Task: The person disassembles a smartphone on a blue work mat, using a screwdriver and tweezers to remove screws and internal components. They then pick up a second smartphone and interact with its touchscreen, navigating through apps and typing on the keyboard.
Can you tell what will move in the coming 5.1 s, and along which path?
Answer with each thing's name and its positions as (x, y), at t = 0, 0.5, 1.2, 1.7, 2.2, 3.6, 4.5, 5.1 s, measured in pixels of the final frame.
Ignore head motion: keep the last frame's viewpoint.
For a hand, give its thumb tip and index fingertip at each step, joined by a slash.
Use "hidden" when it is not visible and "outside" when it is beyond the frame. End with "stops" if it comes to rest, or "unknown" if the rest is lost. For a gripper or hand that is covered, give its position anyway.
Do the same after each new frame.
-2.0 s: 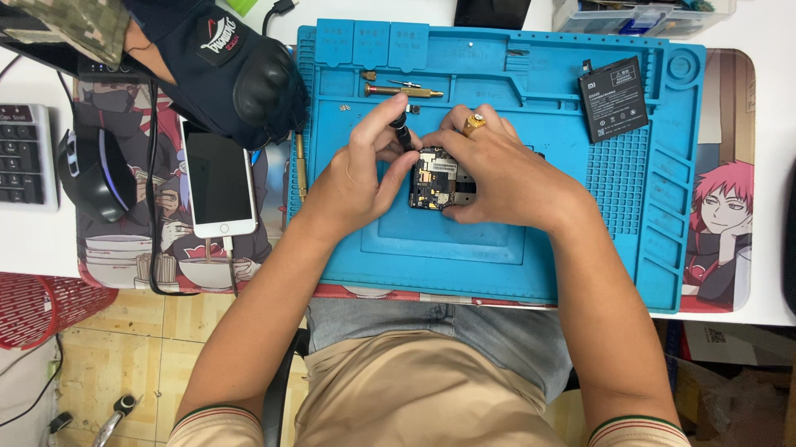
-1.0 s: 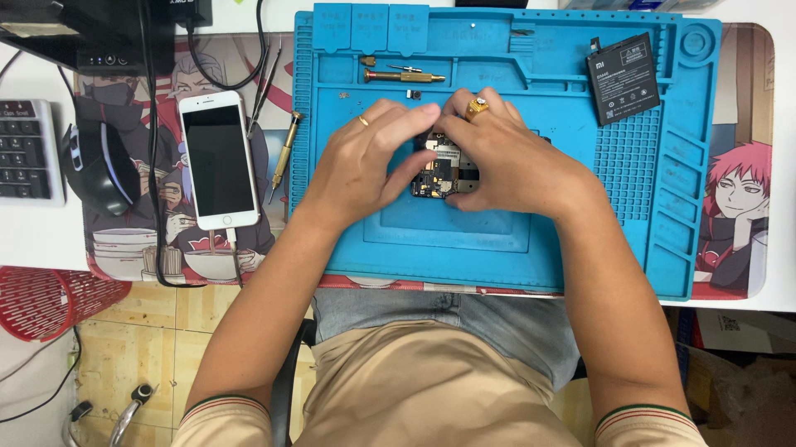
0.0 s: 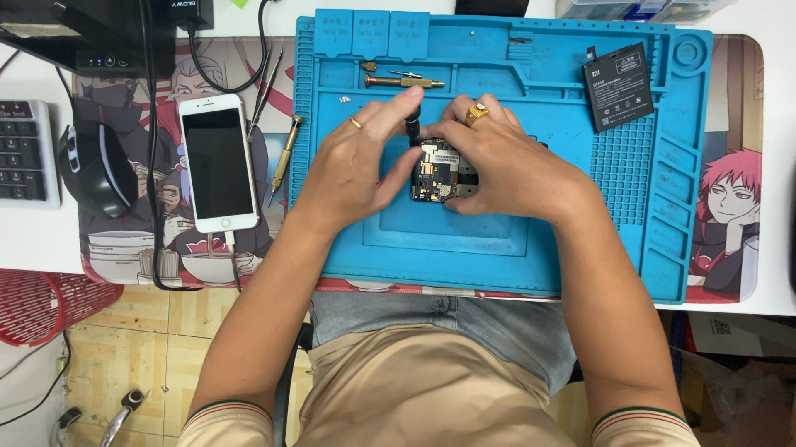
black precision screwdriver: (413, 125) (344, 71) (388, 150) (414, 162) hidden hidden (365, 75) (394, 140)
left hand: (419, 148)/(413, 99) (365, 87)/(358, 69) (401, 171)/(376, 127) (413, 174)/(417, 143) (413, 176)/(412, 127) (405, 176)/(415, 145) (381, 89)/(376, 75) (408, 164)/(388, 109)
right hand: (451, 206)/(425, 141) (448, 207)/(421, 138) (448, 203)/(419, 141) (449, 206)/(423, 145) (448, 205)/(420, 141) (450, 205)/(421, 144) (450, 189)/(432, 109) (452, 189)/(432, 112)

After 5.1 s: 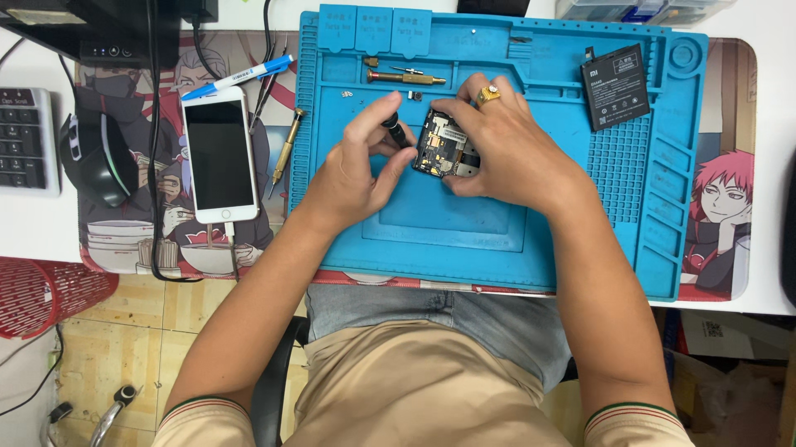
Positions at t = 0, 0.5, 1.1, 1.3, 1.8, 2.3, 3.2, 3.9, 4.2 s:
opened smartphone with exposed circuit board: (465, 153) (467, 152) (468, 152) (469, 152) (467, 153) (467, 151) (461, 175) (463, 176) (466, 168)
black precision screwdriver: (397, 132) (420, 153) (419, 148) (414, 144) (415, 142) (413, 136) (331, 59) (322, 62) (333, 51)
left hand: (410, 156)/(392, 100) (431, 162)/(428, 127) (422, 158)/(424, 116) (420, 157)/(418, 113) (414, 158)/(420, 111) (417, 153)/(410, 108) (355, 71)/(343, 51) (323, 78)/(315, 55) (315, 78)/(301, 37)
right hand: (452, 183)/(434, 106) (448, 181)/(432, 106) (451, 182)/(433, 107) (450, 183)/(434, 106) (451, 182)/(432, 105) (450, 182)/(432, 104) (443, 135)/(428, 115) (429, 112)/(423, 113) (495, 32)/(495, 45)

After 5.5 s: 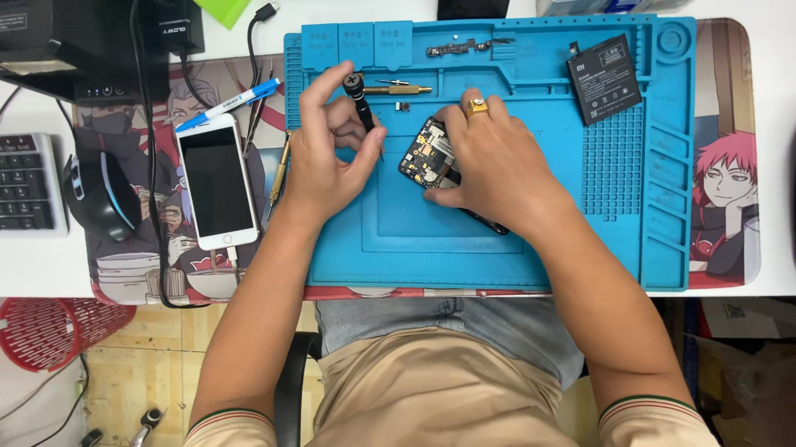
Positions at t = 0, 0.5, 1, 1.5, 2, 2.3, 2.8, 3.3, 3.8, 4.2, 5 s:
opened smartphone with exposed circuit board: (450, 171) (449, 161) (495, 101) (522, 89) (521, 83) (517, 81) (513, 84) stops
black precision screwdriver: (362, 108) (288, 133) (295, 154) stops
metal tweezers: (255, 114) (256, 118) (257, 122) (259, 126) outside (431, 42) (441, 43) stops
left hand: (379, 129)/(342, 69) (294, 151)/(280, 105) (252, 127)/(245, 118) (201, 157)/(226, 146) outside/(390, 16) (424, 42)/(437, 35) (433, 46)/(442, 39) (434, 45)/(443, 41) (431, 47)/(443, 41) (429, 48)/(444, 48) (428, 43)/(445, 59)
right hand: (432, 200)/(451, 126) (433, 189)/(448, 104) (519, 36)/(527, 30) (539, 13)/outside (524, 30)/outside (522, 36)/outside (513, 40)/(546, 3) (513, 42)/(543, 4) stops

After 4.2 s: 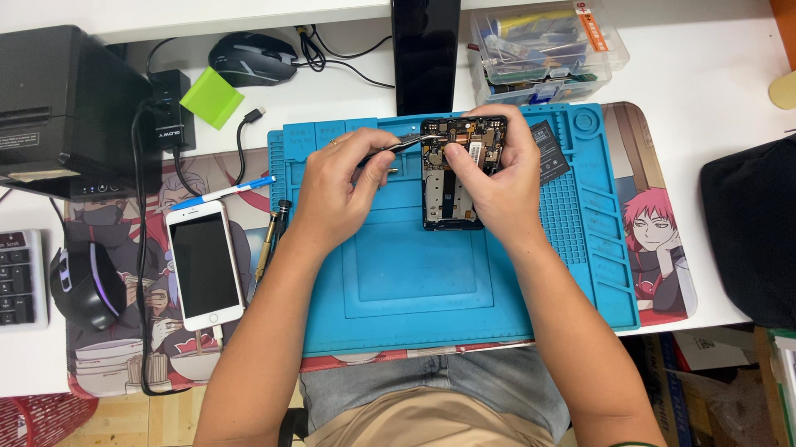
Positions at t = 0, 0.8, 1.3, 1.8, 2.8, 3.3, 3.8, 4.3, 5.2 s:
opened smartphone with exposed circuit board: (456, 173) (458, 173) (457, 173) (475, 160) (484, 155) (464, 162) (442, 177) stops
metal tweezers: (400, 145) (397, 146) (396, 145) (364, 137) (361, 190) (357, 153) (378, 147) (370, 148) (390, 166)
tiny phone camera module: hidden hidden hidden (387, 123) (373, 187) (370, 189) (370, 189) hidden hidden
left hand: (390, 149)/(402, 148) (389, 146)/(404, 156) (389, 146)/(399, 152) (358, 141)/(365, 150) (348, 190)/(346, 205) (347, 161)/(344, 162) (361, 151)/(378, 142) (371, 155)/(372, 140) (393, 169)/(391, 162)
right hand: (451, 145)/(468, 117) (453, 142)/(471, 116) (451, 143)/(469, 116) (477, 124)/(498, 105) (487, 113)/(502, 102) (474, 135)/(476, 104) (434, 153)/(438, 115) (440, 148)/(449, 99) (444, 146)/(447, 103)

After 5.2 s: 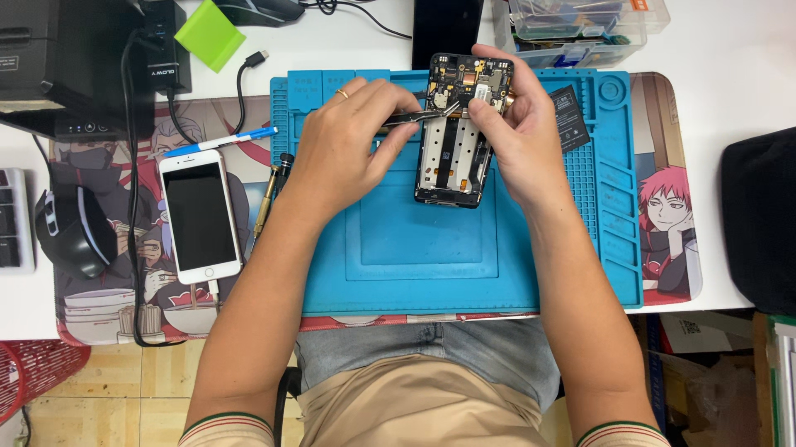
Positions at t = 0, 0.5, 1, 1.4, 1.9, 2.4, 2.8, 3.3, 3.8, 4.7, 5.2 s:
opened smartphone with exposed circuit board: (460, 130) (463, 128) (467, 126) (467, 126) (466, 127) (465, 127) (469, 118) (466, 128) (471, 126) (474, 128) (476, 130)
metal tweezers: (408, 118) (405, 121) (414, 121) (411, 123) (417, 121) (418, 121) (413, 113) (409, 122) (404, 100) (448, 111) (418, 86)
left hand: (411, 122)/(409, 113) (414, 127)/(407, 117) (419, 124)/(413, 116) (421, 126)/(416, 117) (425, 123)/(416, 116) (425, 122)/(416, 117) (424, 119)/(419, 108) (421, 127)/(419, 120) (413, 104)/(410, 101) (437, 130)/(438, 103) (402, 104)/(401, 86)
right hand: (468, 100)/(475, 51) (468, 100)/(476, 50) (455, 113)/(481, 52) (452, 116)/(480, 54) (453, 113)/(484, 55) (454, 112)/(485, 55) (463, 102)/(487, 33) (468, 109)/(486, 46) (473, 104)/(494, 45) (475, 107)/(488, 59) (474, 112)/(486, 62)

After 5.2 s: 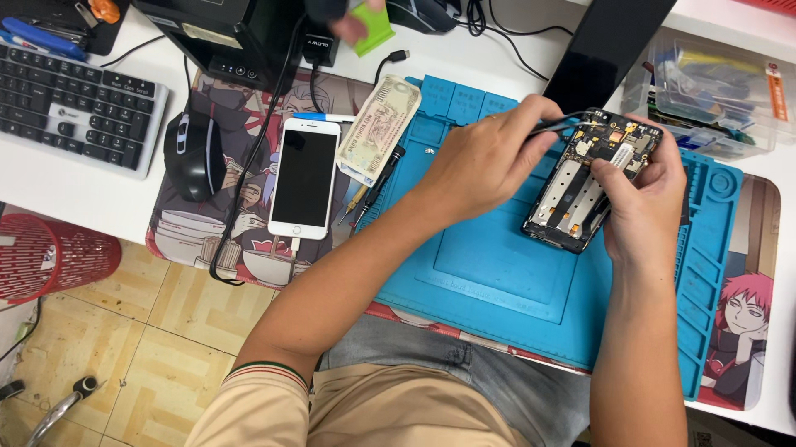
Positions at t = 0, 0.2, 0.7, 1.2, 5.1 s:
opened smartphone with exposed circuit board: (592, 180) (594, 182) (644, 166) (619, 171) (655, 250)
metal tweezers: (555, 124) (537, 87) (492, 205) (464, 223) (464, 223)
folded banknote: (377, 129) (377, 129) (377, 129) (387, 105) hidden
left hand: (551, 137)/(551, 121) (518, 110)/(529, 84) (477, 199)/(498, 192) (393, 119)/(362, 83) (72, 188)/(74, 182)
right hand: (596, 163)/(626, 122) (599, 167)/(628, 121) (664, 155)/(705, 108) (633, 155)/(663, 104) (680, 215)/(678, 202)

